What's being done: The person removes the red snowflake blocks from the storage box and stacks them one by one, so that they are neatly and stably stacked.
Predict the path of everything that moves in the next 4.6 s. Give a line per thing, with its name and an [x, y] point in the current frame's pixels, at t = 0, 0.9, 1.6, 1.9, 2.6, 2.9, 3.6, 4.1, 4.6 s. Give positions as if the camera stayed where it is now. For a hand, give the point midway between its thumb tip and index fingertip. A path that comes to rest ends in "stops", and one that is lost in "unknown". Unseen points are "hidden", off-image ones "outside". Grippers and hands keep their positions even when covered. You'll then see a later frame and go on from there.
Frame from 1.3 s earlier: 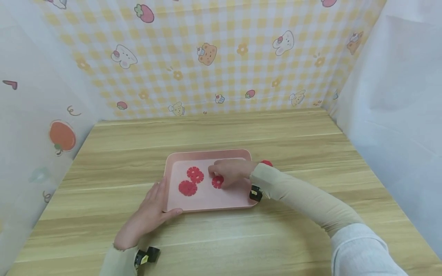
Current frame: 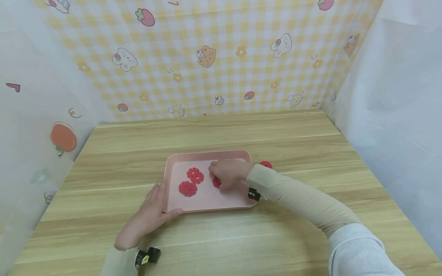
red snowflake block: [217, 182] [222, 167] [249, 155] [261, 159] [265, 165] stops
right hand: [216, 186] [219, 171] [245, 158] [258, 161] [263, 165] [259, 161] [233, 156] [210, 162] [198, 173]

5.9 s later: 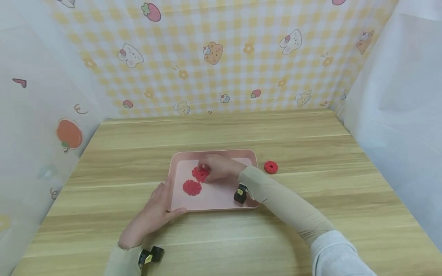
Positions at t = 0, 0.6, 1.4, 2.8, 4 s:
red snowflake block: [202, 176] [210, 166] [243, 155] [271, 165] [271, 166]
right hand: [199, 177] [206, 171] [239, 157] [269, 167] [255, 156]

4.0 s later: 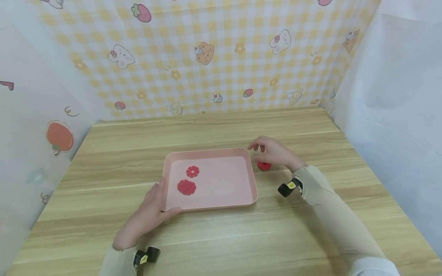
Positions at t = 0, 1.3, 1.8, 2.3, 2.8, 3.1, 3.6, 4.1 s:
red snowflake block: [193, 171] [193, 171] [193, 171] [191, 172] [192, 172] [195, 169] [204, 166] [211, 160]
right hand: [248, 154] [194, 168] [189, 173] [189, 175] [190, 174] [193, 172] [201, 168] [208, 162]

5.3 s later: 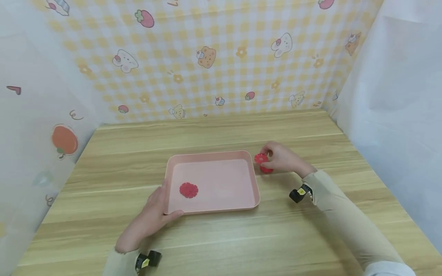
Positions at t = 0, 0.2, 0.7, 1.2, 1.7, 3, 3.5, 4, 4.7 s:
red snowflake block: [261, 159] [266, 162] [266, 166] stops
right hand: [260, 161] [264, 164] [267, 167] [266, 164] [259, 160] [208, 170] [190, 182] [181, 190] [182, 192]

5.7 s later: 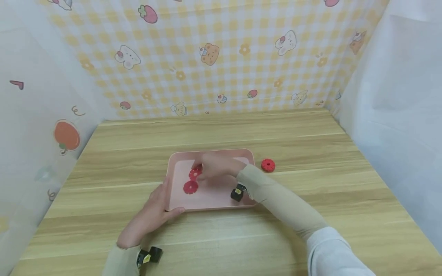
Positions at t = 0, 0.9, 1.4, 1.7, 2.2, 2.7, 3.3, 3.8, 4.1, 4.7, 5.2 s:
red snowflake block: [195, 174] [234, 160] [257, 159] [266, 161] [269, 164] stops
right hand: [191, 178] [229, 163] [253, 161] [263, 162] [267, 165] [264, 161] [247, 159] [225, 165] [212, 168] [192, 180] [184, 190]

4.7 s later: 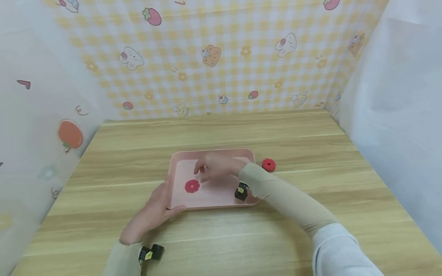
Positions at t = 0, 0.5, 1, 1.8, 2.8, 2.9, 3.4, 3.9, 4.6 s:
red snowflake block: [192, 186] [192, 186] [191, 184] [197, 176] [233, 159] [239, 157] [263, 157] [269, 162] [269, 167]
right hand: [194, 179] [186, 188] [187, 188] [193, 177] [228, 162] [234, 160] [259, 158] [266, 164] [252, 160]

